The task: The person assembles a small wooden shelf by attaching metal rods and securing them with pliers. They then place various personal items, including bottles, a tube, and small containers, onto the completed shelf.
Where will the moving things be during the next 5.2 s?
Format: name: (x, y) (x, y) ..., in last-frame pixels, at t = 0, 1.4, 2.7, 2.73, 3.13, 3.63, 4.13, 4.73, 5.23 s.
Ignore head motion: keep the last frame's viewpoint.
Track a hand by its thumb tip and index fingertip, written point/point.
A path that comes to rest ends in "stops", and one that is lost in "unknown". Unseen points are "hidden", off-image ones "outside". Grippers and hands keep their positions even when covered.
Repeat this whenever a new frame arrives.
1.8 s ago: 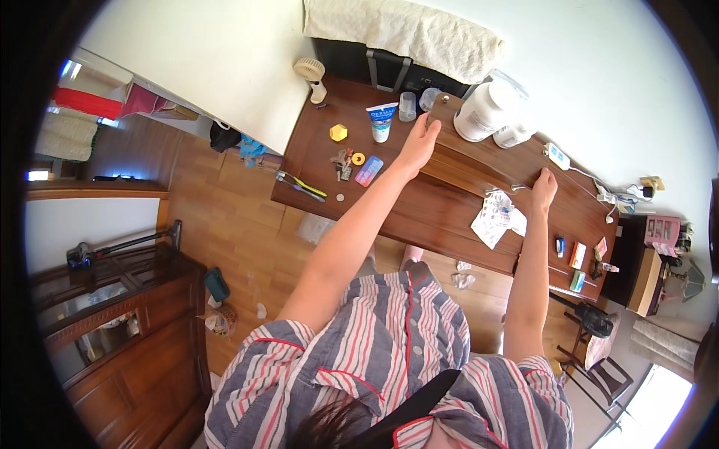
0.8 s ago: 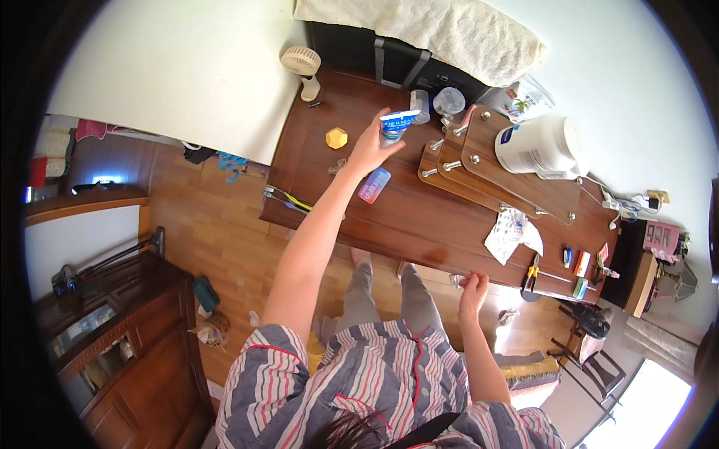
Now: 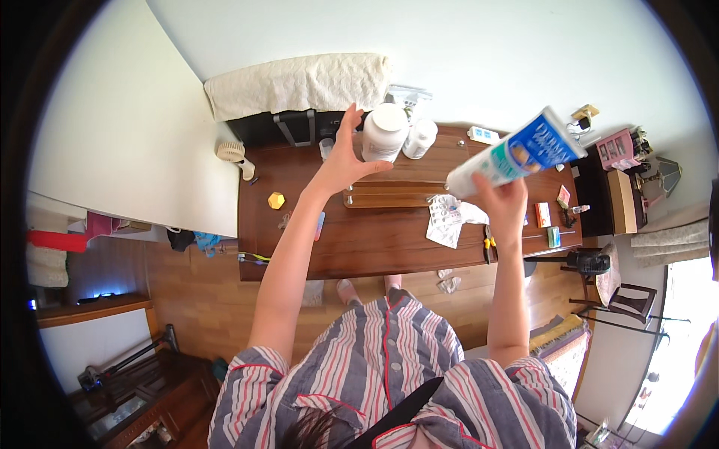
blue and white Dermal Therapy tube: (517, 155) (365, 102) (371, 133) stops
large white bottle: (384, 132) (430, 138) (405, 146) (403, 145) (407, 149) (407, 149) (407, 149) (401, 190) (363, 230)
left hand: (391, 164)/(355, 104) (364, 150)/(345, 105) (345, 179)/(313, 142) (345, 183)/(313, 145) (342, 210)/(310, 173) (353, 222)/(325, 186) (353, 231)/(321, 200) (378, 258)/(337, 229) (375, 238)/(348, 223)
right hand: (472, 177)/(483, 162) (350, 133)/(368, 108) (387, 138)/(398, 108) (385, 133)/(400, 105) (416, 122)/(421, 93) (426, 154)/(434, 121) (416, 140)/(424, 97) (393, 209)/(408, 164) (368, 251)/(377, 222)

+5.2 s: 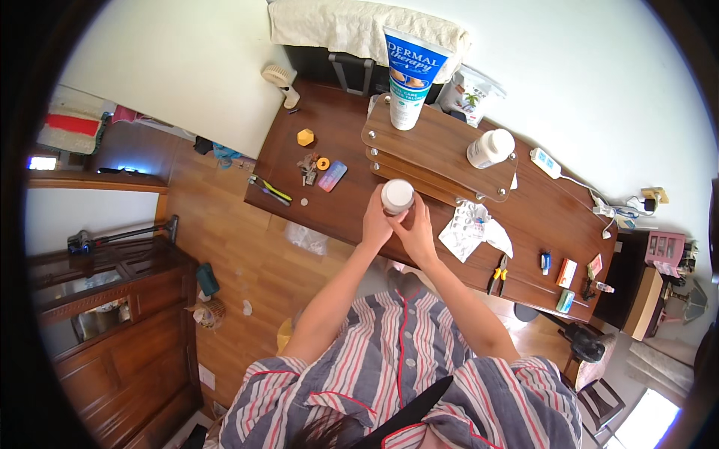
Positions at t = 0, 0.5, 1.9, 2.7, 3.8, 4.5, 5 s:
large white bottle: (397, 198) (395, 177) (405, 222) (400, 241) (401, 237) (403, 233) (403, 224)
small white bottle: (490, 148) (490, 148) (526, 209) hidden (504, 206) stops
pink and clear package: hidden hidden (429, 115) (429, 115) (404, 139) (408, 139) (500, 92)
left hand: (404, 211)/(385, 185) (406, 184)/(386, 163) (408, 240)/(394, 211) (402, 253)/(389, 233) (404, 252)/(390, 231) (405, 250)/(391, 230) (407, 250)/(388, 218)
right hand: (392, 219)/(412, 195) (429, 231)/(437, 219) (517, 207)/(535, 205) (452, 138)/(457, 118) (401, 155)/(424, 138) (410, 150)/(427, 141) (508, 113)/(518, 109)

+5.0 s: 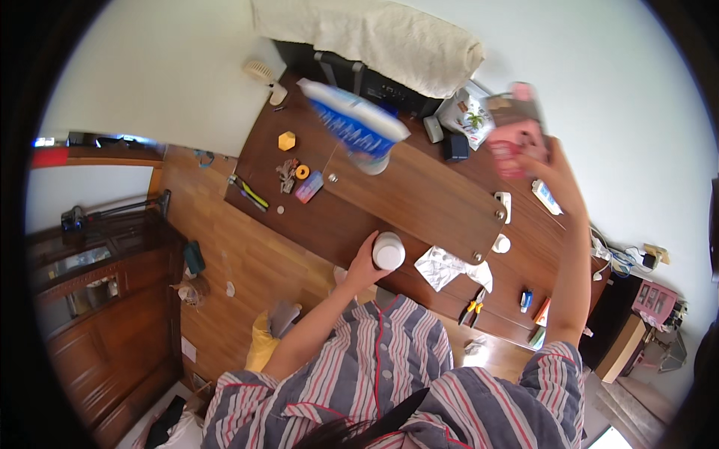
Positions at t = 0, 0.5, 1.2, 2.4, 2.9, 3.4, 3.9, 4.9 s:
pink and clear package: (517, 135) (380, 305) (392, 184) (388, 177) (400, 163) (374, 187) (371, 188) (363, 192)
blue velvet ring box: (383, 109) (383, 109) (383, 109) (383, 109) (383, 109) (383, 109) (403, 111) (310, 246)
left hand: (391, 269)/(375, 233) (347, 291)/(329, 263) (316, 307)/(297, 287) (322, 318)/(306, 300) (324, 317)/(311, 300) (338, 172)/(331, 155) (403, 122)/(394, 98) (308, 249)/(320, 239)
right hand: (521, 156)/(533, 147) (410, 314)/(410, 291) (405, 177)/(415, 178) (397, 176)/(404, 180) (412, 157)/(422, 164) (383, 194)/(405, 188) (350, 265)/(354, 248) (306, 265)/(323, 235)

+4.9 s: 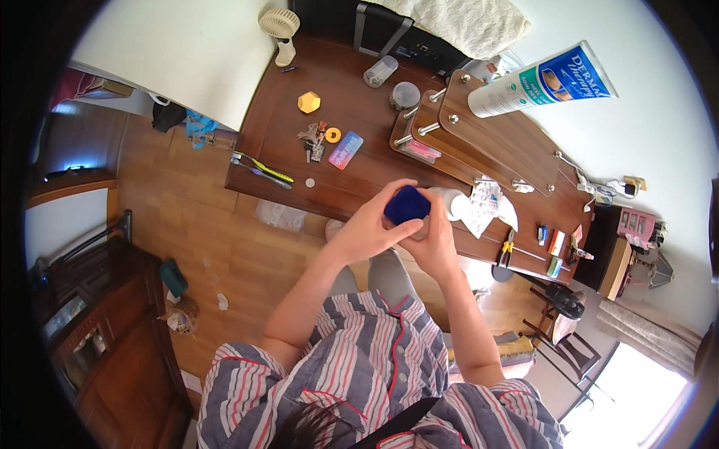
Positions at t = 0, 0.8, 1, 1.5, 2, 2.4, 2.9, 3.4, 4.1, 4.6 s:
blue velvet ring box: (407, 208) (465, 227) (460, 222) (461, 202) (484, 202) (479, 217) (474, 213) (463, 208) (435, 219) (437, 217)
dark gray square box: hidden hidden hidden (492, 104) (475, 106) (566, 151) (567, 221) (528, 240) (486, 162) (493, 155)
left hand: (410, 210)/(412, 198) (449, 229)/(445, 203) (459, 221)/(456, 201) (436, 193)/(439, 184) (462, 204)/(449, 194) (462, 215)/(450, 196) (480, 220)/(473, 200) (466, 216)/(460, 194) (446, 223)/(433, 196) (436, 209)/(430, 194)
right hand: (394, 234)/(417, 193) (447, 236)/(472, 212) (453, 252)/(470, 207) (535, 141)/(533, 137) (465, 109)/(475, 103) (559, 156)/(555, 142) (570, 222)/(564, 204) (531, 241)/(528, 218) (472, 168)/(494, 146) (482, 160)/(505, 135)

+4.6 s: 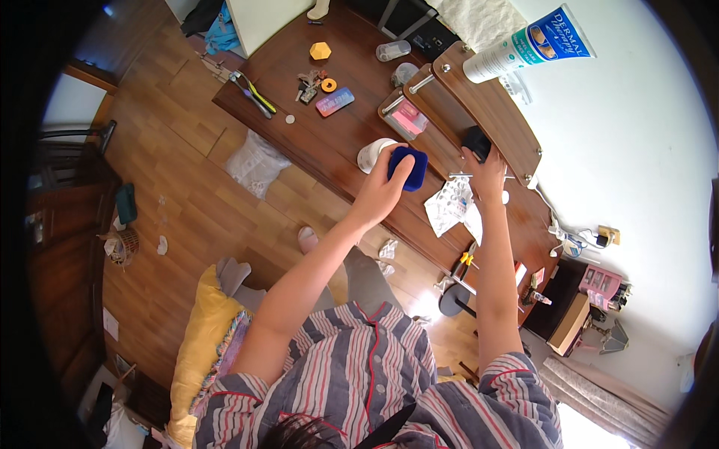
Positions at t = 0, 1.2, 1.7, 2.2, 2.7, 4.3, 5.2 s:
blue velvet ring box: (408, 167) (455, 175) (485, 166) (483, 164) hidden (486, 161) (483, 161)
light gray rounded case: (460, 89) (460, 89) (460, 89) (460, 89) (460, 89) (453, 139) (471, 138)
left hand: (409, 159)/(407, 151) (447, 161)/(455, 164) (476, 176)/(479, 155) (470, 177)/(470, 153) (465, 189)/(467, 163) (455, 148)/(457, 124) (459, 142)/(472, 125)
right hand: (465, 150)/(493, 132) (444, 189)/(462, 168) (477, 179)/(492, 171) (473, 183)/(482, 184) (500, 136)/(486, 131) (449, 241)/(461, 213) (476, 175)/(489, 153)

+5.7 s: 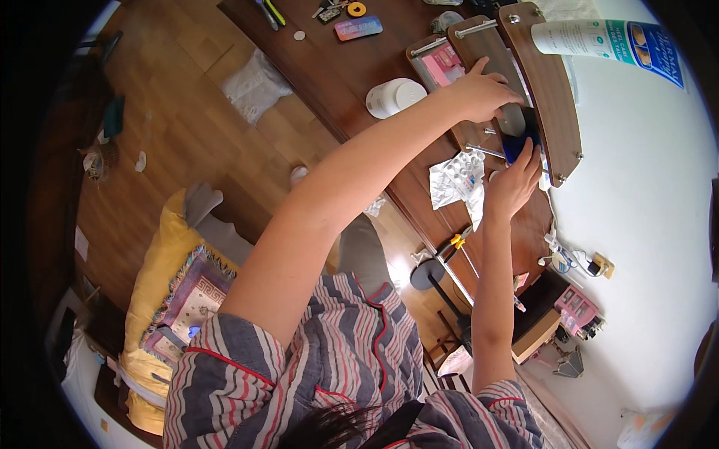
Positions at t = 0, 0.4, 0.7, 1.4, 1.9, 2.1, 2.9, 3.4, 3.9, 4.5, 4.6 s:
large white bottle: (395, 98) (395, 98) (395, 98) (409, 101) (465, 128) (471, 123) (470, 107) (467, 99) (467, 99) hidden hidden
pink and blue flat tin: (358, 28) (358, 28) (358, 28) (358, 28) (358, 28) (358, 28) (358, 28) (358, 28) (373, 44) (553, 84) (555, 85)
left hand: (497, 114)/(520, 104) (495, 122)/(520, 92) (501, 124)/(523, 91) (405, 125)/(401, 77) (455, 144)/(458, 107) (461, 141)/(463, 103) (476, 122)/(465, 88) (365, 61)/(358, 38) (367, 63)/(355, 45) (521, 104)/(523, 68) (522, 96)/(527, 62)
right hand: (513, 164)/(530, 138) (540, 176)/(539, 168) (560, 144)/(555, 131) (558, 192)/(554, 184) (493, 219)/(490, 212) (491, 223)/(488, 216) (470, 219)/(467, 214) (449, 224)/(445, 221) (432, 211)/(427, 207) (440, 198)/(434, 194) (447, 196)/(441, 192)

